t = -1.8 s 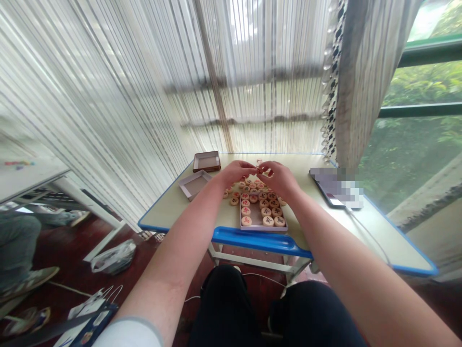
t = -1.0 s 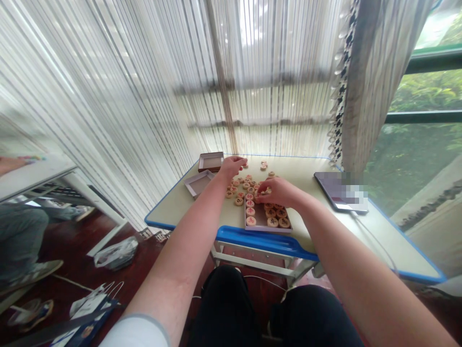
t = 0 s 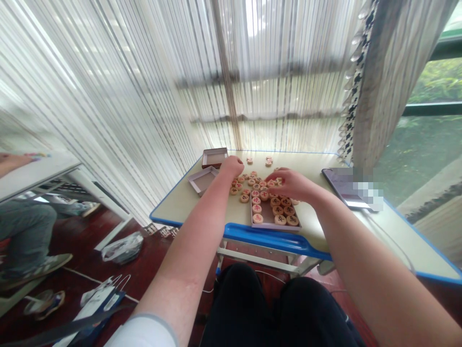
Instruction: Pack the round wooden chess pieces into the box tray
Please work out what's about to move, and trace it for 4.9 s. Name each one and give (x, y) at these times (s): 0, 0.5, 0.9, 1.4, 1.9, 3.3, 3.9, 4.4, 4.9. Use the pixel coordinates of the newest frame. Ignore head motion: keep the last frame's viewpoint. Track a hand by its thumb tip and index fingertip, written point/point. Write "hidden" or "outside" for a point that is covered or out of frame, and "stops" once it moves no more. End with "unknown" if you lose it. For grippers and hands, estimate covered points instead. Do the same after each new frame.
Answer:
round wooden chess piece: hidden hidden hidden hidden hidden hidden (288, 182) (290, 174) (265, 200)
left hand: (244, 166)/(244, 166) (247, 179)/(248, 177) (249, 177)/(248, 174) (245, 169)/(242, 166) (245, 168)/(243, 167) (248, 169)/(244, 169) (250, 166)/(244, 168) (247, 169)/(243, 171) (248, 170)/(244, 170)
right hand: (268, 187)/(266, 181) (300, 181)/(304, 169) (288, 182)/(287, 178) (287, 179)/(289, 176) (286, 184)/(291, 181) (285, 181)/(288, 177) (286, 183)/(289, 179) (287, 175)/(287, 173) (270, 206)/(263, 202)

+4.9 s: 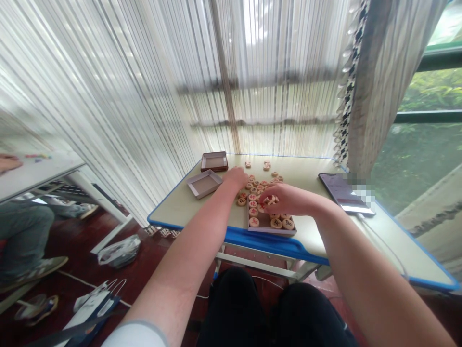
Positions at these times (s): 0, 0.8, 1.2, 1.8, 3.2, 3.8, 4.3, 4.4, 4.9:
left hand: (246, 174)/(243, 174) (250, 176)/(243, 173) (249, 175)/(244, 174) (246, 177)/(245, 176) (240, 176)/(243, 170) (242, 188)/(246, 185) (241, 187)/(242, 182) stops
right hand: (266, 209)/(260, 205) (267, 212)/(267, 213) (265, 210)/(265, 209) (266, 209)/(265, 209) (281, 177)/(280, 173) (282, 177)/(285, 171) (291, 173)/(291, 167) (289, 174)/(290, 168) (279, 178)/(277, 179)

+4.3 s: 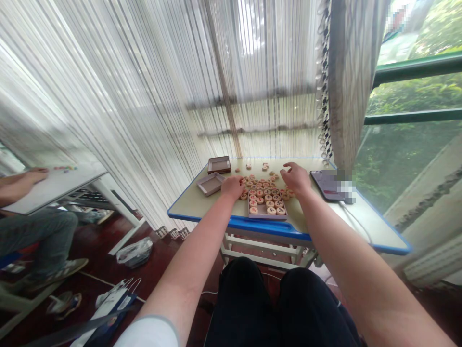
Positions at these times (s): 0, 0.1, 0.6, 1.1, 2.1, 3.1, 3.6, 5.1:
round wooden chess piece: hidden hidden (241, 180) (252, 177) (258, 177) (261, 199) (261, 199) hidden
left hand: (243, 184)/(243, 181) (243, 184)/(241, 182) (243, 182)/(241, 181) (252, 178)/(250, 177) (253, 176)/(251, 172) (242, 178)/(241, 174) (242, 179)/(241, 175) (242, 183)/(245, 180)
right hand: (283, 171)/(283, 166) (281, 171)/(282, 167) (273, 175)/(273, 177) (260, 180)/(259, 174) (259, 179)/(257, 175) (261, 200)/(261, 196) (262, 200)/(260, 196) (281, 182)/(279, 179)

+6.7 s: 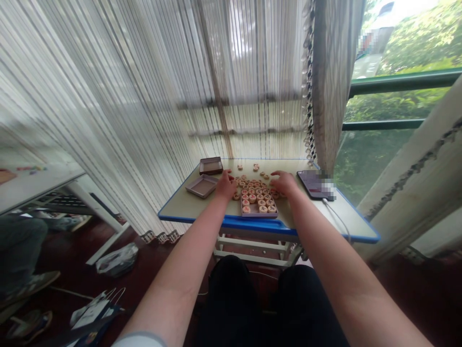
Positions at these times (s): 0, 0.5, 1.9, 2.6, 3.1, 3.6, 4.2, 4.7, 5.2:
right hand: (273, 181)/(272, 175) (271, 184)/(273, 182) (255, 212)/(255, 209) (254, 214)/(255, 210) (257, 215)/(252, 210) (255, 215)/(252, 211) stops

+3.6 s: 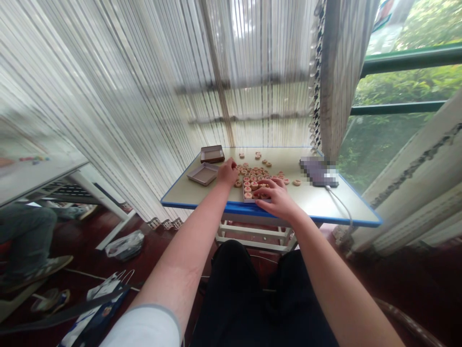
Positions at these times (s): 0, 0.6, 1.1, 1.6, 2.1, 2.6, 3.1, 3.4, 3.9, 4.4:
left hand: (233, 169)/(236, 167) (233, 168)/(236, 168) (232, 169)/(235, 167) (231, 169)/(235, 167) (232, 172)/(237, 174) (238, 173)/(240, 174) (241, 174)/(237, 174) (241, 175)/(237, 174) (241, 172)/(240, 168) (249, 169)/(247, 161)
right hand: (257, 200)/(254, 196) (257, 201)/(253, 195) (256, 203)/(253, 193) (256, 202)/(254, 195) (256, 202)/(254, 196) (259, 201)/(255, 192) (261, 201)/(254, 197) (259, 200)/(254, 196) (264, 198)/(256, 193) (268, 183)/(261, 182)

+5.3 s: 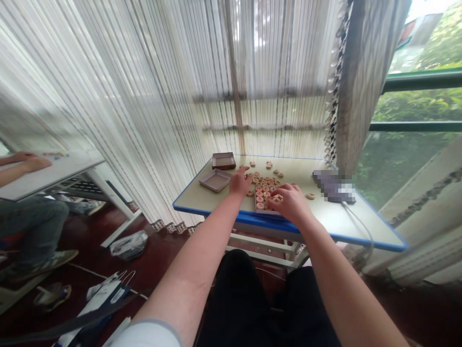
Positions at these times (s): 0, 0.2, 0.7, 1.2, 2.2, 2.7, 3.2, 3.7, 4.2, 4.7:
round wooden chess piece: hidden hidden hidden hidden hidden hidden hidden (251, 178) (251, 181) (265, 191)
left hand: (248, 175)/(250, 168) (247, 176)/(249, 170) (248, 176)/(249, 173) (247, 175)/(249, 172) (253, 182)/(250, 182) (250, 179)/(251, 173) (252, 181)/(252, 173) (255, 181)/(252, 175) (254, 182)/(252, 175) (269, 195)/(267, 181)
right hand: (268, 199)/(270, 198) (265, 201)/(269, 201) (267, 200)/(270, 200) (272, 199)/(268, 200) (305, 189)/(302, 184) (295, 185)/(293, 181) (294, 185)/(292, 184) (293, 186)/(292, 187) (294, 183)/(296, 181) (293, 183)/(294, 183)

